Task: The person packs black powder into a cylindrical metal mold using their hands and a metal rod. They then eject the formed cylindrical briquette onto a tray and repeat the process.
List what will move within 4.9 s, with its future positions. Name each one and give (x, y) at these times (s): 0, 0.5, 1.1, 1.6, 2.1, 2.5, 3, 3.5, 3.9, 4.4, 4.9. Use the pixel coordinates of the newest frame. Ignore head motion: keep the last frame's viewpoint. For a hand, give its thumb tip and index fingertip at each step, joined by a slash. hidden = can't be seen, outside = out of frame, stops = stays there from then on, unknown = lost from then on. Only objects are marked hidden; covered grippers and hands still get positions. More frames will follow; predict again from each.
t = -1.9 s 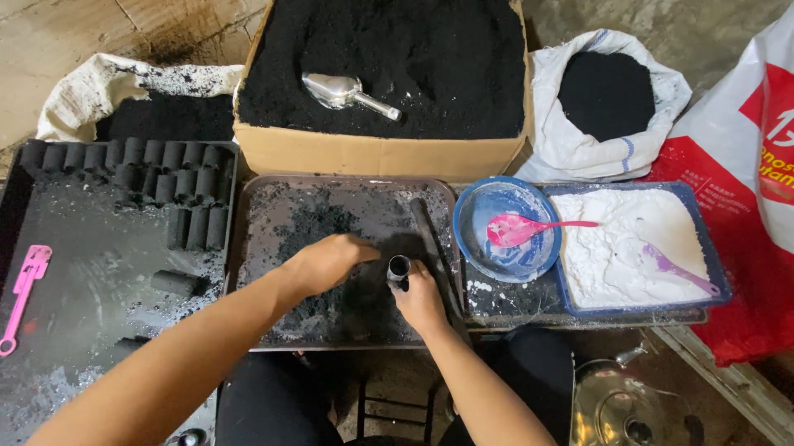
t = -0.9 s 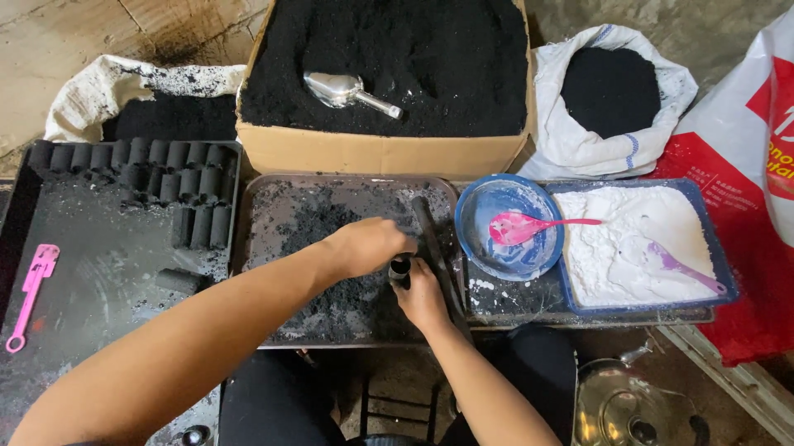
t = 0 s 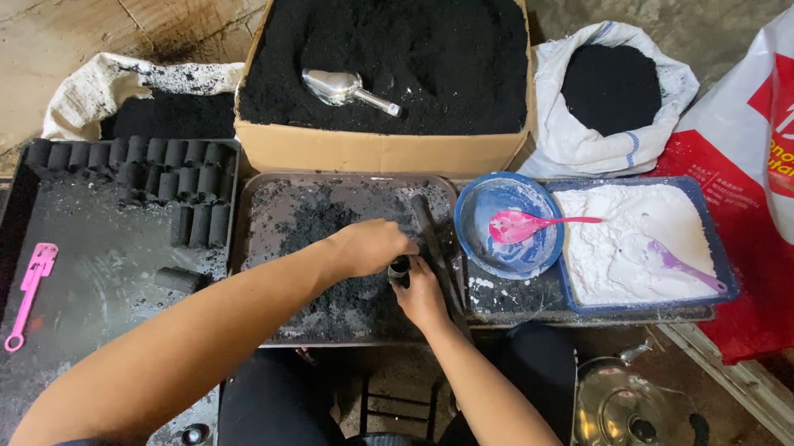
left hand: (392, 248)/(405, 253) (394, 253)/(410, 255) (346, 233)/(343, 208) (336, 301)/(316, 261) (321, 287)/(329, 269) (360, 249)/(373, 245) (382, 257)/(390, 260) (391, 253)/(401, 254) (389, 251)/(392, 257) stops

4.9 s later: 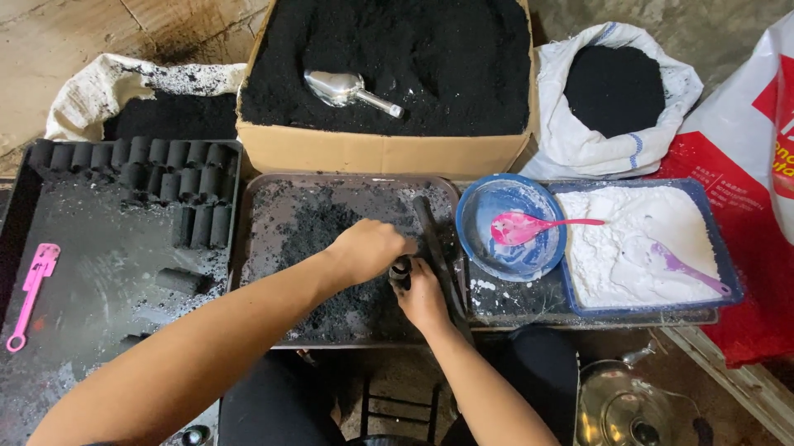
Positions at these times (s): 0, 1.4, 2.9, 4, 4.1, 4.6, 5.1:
left hand: (391, 250)/(387, 257) (322, 270)/(322, 245) (386, 254)/(394, 256) (397, 255)/(414, 254) (392, 255)/(407, 254) (393, 258)/(413, 251) (365, 279)/(376, 248)

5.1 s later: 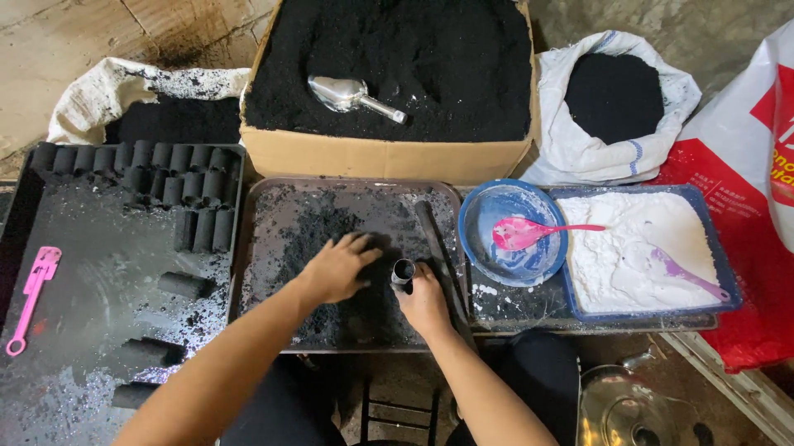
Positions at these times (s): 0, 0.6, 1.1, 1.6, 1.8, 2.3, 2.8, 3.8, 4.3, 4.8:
left hand: (368, 284)/(379, 254) (380, 320)/(387, 279) (364, 303)/(371, 294) (358, 276)/(375, 277) (372, 260)/(391, 261) (390, 260)/(397, 266) (393, 260)/(396, 264) (396, 266)/(423, 266) (398, 270)/(430, 267) (353, 240)/(373, 225)

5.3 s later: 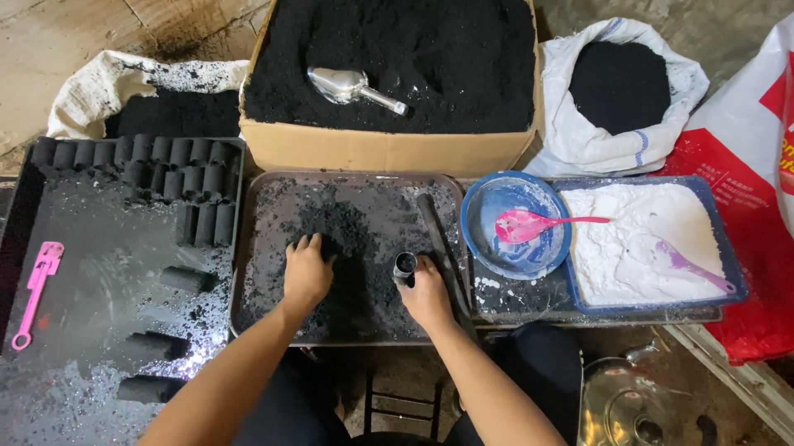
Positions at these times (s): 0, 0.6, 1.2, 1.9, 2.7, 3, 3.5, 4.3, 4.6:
left hand: (331, 256)/(318, 239) (348, 315)/(351, 283) (354, 261)/(368, 240) (388, 251)/(405, 248) (405, 258)/(423, 253) (400, 265)/(422, 256) (346, 261)/(362, 232) (363, 293)/(371, 282) (362, 260)/(375, 254)

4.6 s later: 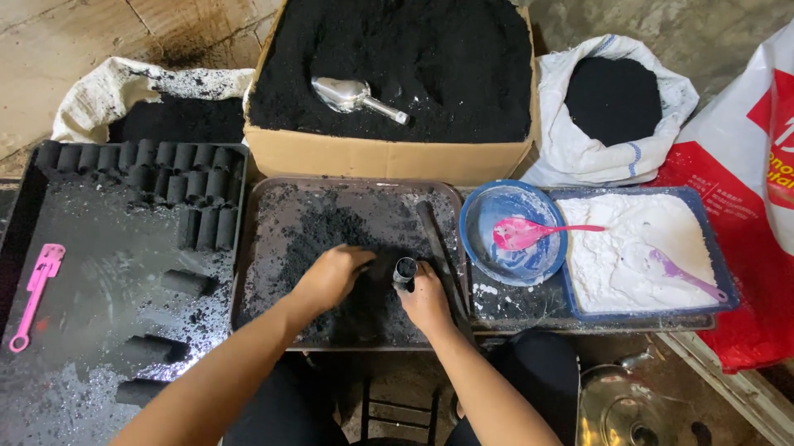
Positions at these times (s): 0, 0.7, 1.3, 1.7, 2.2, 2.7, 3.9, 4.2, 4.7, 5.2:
left hand: (364, 264)/(377, 259) (400, 264)/(424, 264) (400, 265)/(408, 268) (392, 262)/(422, 251) (385, 290)/(391, 257) (395, 291)/(399, 260) (394, 298)/(394, 268) stops
right hand: (397, 283)/(406, 267) (397, 283)/(410, 264) (398, 285)/(411, 264) (400, 284)/(410, 262) (398, 283)/(405, 264) (407, 284)/(407, 269) (408, 272)/(416, 249) (406, 275)/(411, 275) (409, 263)/(413, 270) (407, 270)/(412, 272)

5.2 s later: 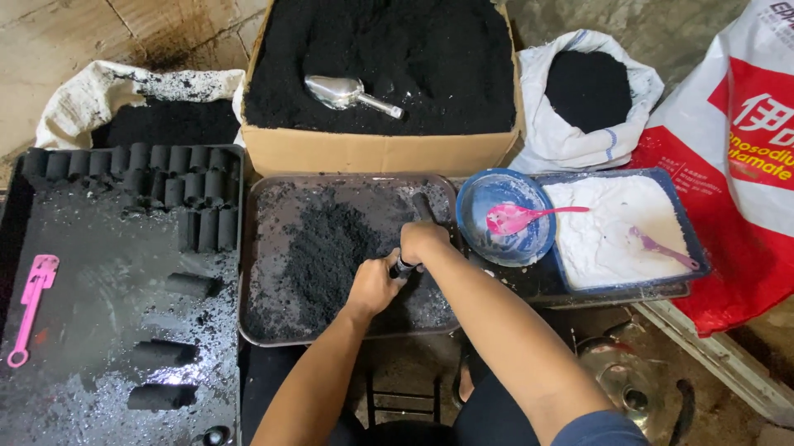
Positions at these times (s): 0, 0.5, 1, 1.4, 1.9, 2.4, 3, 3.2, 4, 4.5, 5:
left hand: (399, 283)/(397, 256) (401, 283)/(397, 262) (404, 282)/(397, 255) (389, 292)/(371, 251) (366, 312)/(329, 285) (344, 312)/(346, 289) (346, 297)/(361, 285) (348, 288)/(361, 266) (418, 253)/(437, 245) stops
right hand: (412, 255)/(417, 257) (411, 253)/(414, 255) (406, 257)/(414, 241) (405, 273)/(411, 246) (406, 276)/(412, 261) (409, 277)/(414, 263) (411, 275)/(414, 261) (410, 274)/(414, 260) (413, 277)/(418, 256) stops

